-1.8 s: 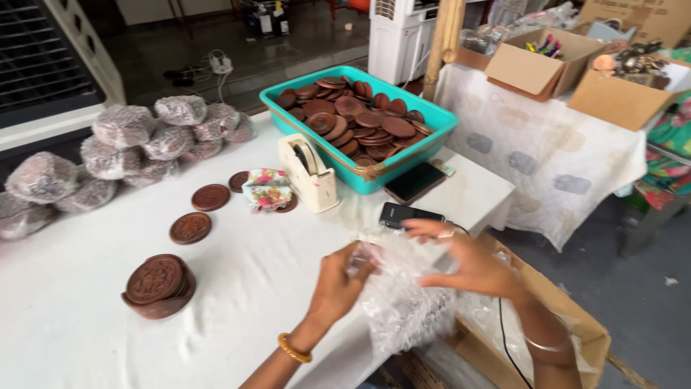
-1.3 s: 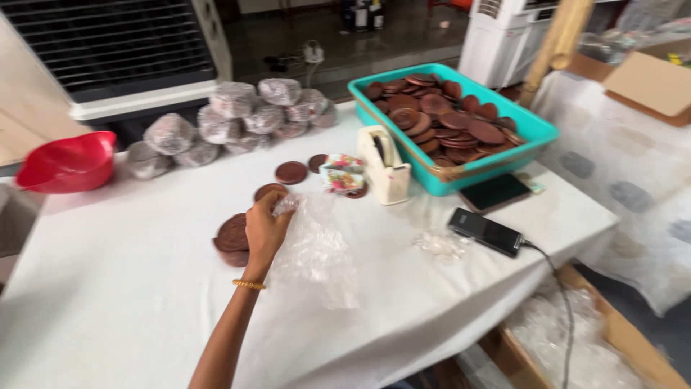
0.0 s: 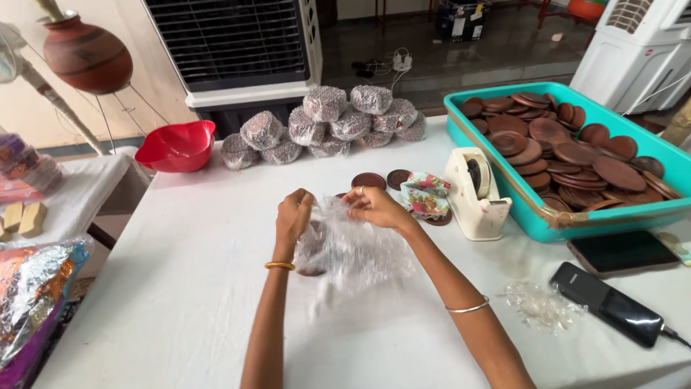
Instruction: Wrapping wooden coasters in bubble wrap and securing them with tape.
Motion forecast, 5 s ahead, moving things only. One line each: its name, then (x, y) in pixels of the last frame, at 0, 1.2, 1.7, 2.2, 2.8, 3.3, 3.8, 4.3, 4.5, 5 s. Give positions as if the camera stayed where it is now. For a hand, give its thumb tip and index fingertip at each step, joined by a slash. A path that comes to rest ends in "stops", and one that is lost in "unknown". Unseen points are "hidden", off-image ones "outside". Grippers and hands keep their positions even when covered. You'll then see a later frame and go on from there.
clear bubble wrap sheet: (351, 249) (321, 257) (322, 267) (361, 255) (353, 253) (345, 257) (344, 262) (344, 260) stops
left hand: (308, 197)/(311, 202) (266, 215)/(263, 213) (276, 228)/(284, 227) (311, 224)/(317, 219) (311, 219)/(316, 192) (331, 204)/(330, 195) (339, 205)/(339, 204) (338, 202)/(338, 200) (339, 201)/(339, 200) (337, 195)/(336, 199)
right hand: (346, 215)/(343, 200) (339, 228)/(336, 211) (342, 236)/(344, 222) (375, 201)/(376, 204) (362, 195)/(369, 196) (354, 198)/(351, 197) (341, 202)/(339, 193) (345, 199)/(343, 192) (345, 200)/(343, 196) (347, 201)/(347, 197)

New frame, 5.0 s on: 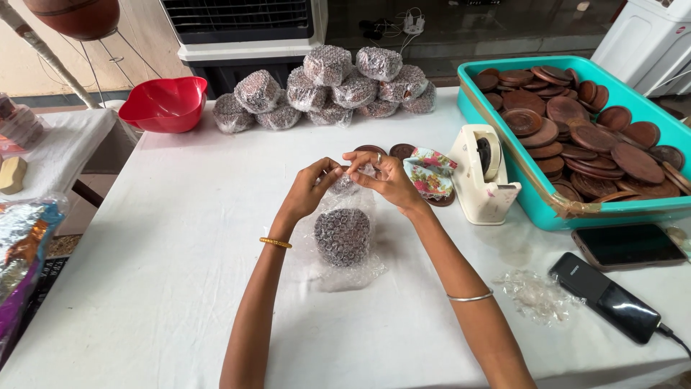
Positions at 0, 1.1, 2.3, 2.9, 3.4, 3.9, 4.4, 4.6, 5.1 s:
clear bubble wrap sheet: (341, 236) (331, 230) (328, 294) (315, 302) (332, 251) (343, 250) (346, 246) (364, 252) (344, 269)
left hand: (341, 171)/(340, 174) (308, 159)/(309, 161) (343, 194)/(339, 190) (336, 211)/(333, 204) (304, 220)/(292, 204) (290, 197)/(285, 182) (299, 180)/(299, 171) (320, 189)/(312, 181) (332, 219)/(321, 195)
right hand: (352, 178)/(352, 174) (433, 183)/(426, 177) (509, 277)/(522, 254) (328, 241)/(340, 187) (361, 212)/(365, 210) (386, 213)/(386, 195) (375, 205)/(368, 170) (357, 190)/(355, 152) (336, 206)/(335, 193)

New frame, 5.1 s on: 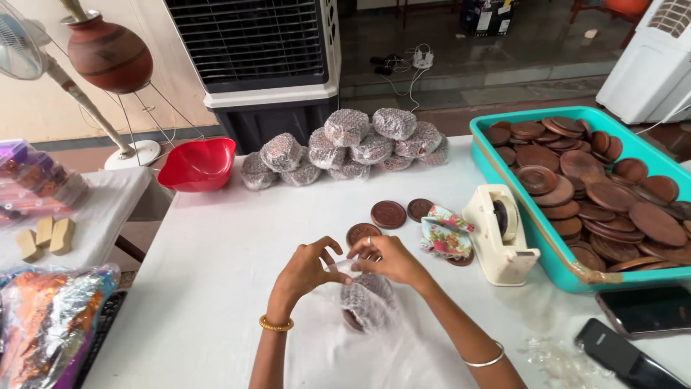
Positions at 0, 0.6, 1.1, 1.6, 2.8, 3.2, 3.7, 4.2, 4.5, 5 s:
clear bubble wrap sheet: (362, 330) (357, 325) (374, 295) (371, 301) (375, 345) outside outside outside outside outside
left hand: (349, 280)/(338, 255) (343, 264)/(341, 258) (341, 265)/(339, 258) (339, 274)/(338, 270) (319, 283)/(324, 283) (330, 284)/(333, 289) (340, 290)/(341, 292) (346, 291)/(348, 297) stops
right hand: (352, 266)/(351, 252) (345, 265)/(344, 247) (360, 235)/(358, 231) (354, 232)/(354, 232) (390, 262)/(386, 277) (379, 282)/(385, 266) (358, 301)/(356, 289) (361, 294)/(359, 290) (367, 301)/(364, 297) (372, 309)/(370, 305)

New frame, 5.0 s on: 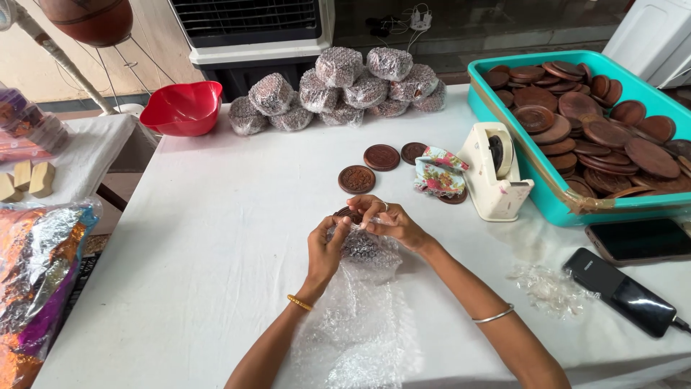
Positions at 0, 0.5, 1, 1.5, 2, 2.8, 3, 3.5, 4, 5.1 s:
clear bubble wrap sheet: (354, 308) (356, 304) (366, 295) (370, 297) (373, 302) (358, 302) (360, 302) (368, 301) (362, 303) (335, 302)
left hand: (345, 220)/(350, 227) (325, 211)/(330, 217) (335, 221)/(339, 227) (342, 224)/(343, 229) (351, 227)/(350, 230) (327, 222)/(332, 228) (341, 227)/(337, 228) (340, 228)/(341, 227) (335, 225)/(338, 230) (318, 222)/(317, 221)
right hand: (367, 229)/(366, 226) (431, 226)/(423, 220) (520, 283)/(525, 277) (519, 270)/(532, 253) (507, 245)/(519, 225) (369, 221)/(364, 208) (361, 217)/(356, 204) (355, 221)/(352, 207) (356, 243)/(349, 234) (403, 222)/(407, 218)

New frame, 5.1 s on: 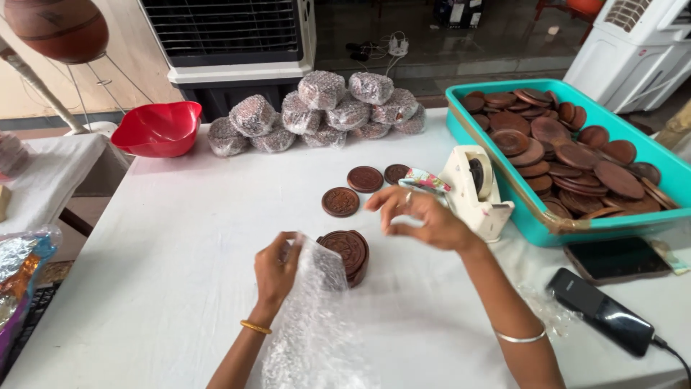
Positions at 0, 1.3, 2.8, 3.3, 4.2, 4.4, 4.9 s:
clear bubble wrap sheet: (315, 322) (342, 313) (329, 319) (337, 321) (324, 320) (342, 323) (344, 329)
left hand: (299, 239)/(297, 238) (339, 263)/(333, 256) (319, 250)/(323, 241) (327, 250)/(331, 261) (324, 249)/(326, 253) (328, 257)/(317, 238) (331, 262)/(330, 255)
right hand: (383, 238)/(387, 233) (502, 292)/(503, 270) (344, 247)/(339, 245) (344, 252)/(344, 244) (338, 262)/(336, 252) (338, 258)/(336, 249) (336, 252)/(338, 240)

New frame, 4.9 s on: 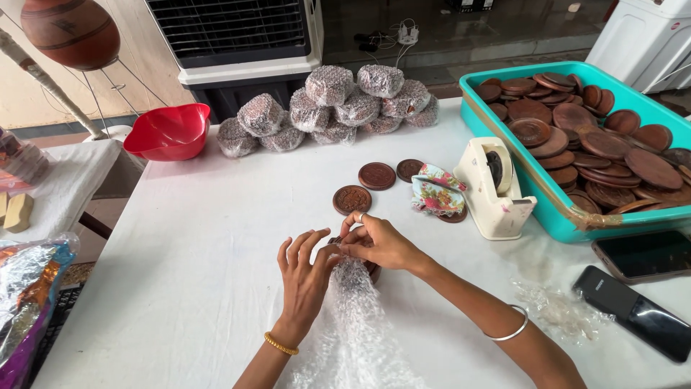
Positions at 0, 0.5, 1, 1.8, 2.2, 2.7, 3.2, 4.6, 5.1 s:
clear bubble wrap sheet: (354, 326) (350, 327) (361, 326) (353, 320) (345, 320) (332, 326) (333, 328) (335, 331) (339, 344)
left hand: (339, 258)/(338, 251) (338, 258)/(336, 252) (330, 265)/(338, 255) (328, 266)/(344, 260) (328, 253)/(326, 247) (330, 253)/(328, 247) (337, 254)/(324, 234) (354, 295)/(333, 249) (369, 313)/(368, 277)
right hand: (344, 248)/(346, 236) (342, 247)/(345, 235) (342, 250)/(345, 239) (353, 246)/(361, 240) (349, 240)/(342, 241) (334, 265)/(334, 251) (340, 254)/(334, 253) (343, 277)/(341, 267) (357, 277)/(355, 267)

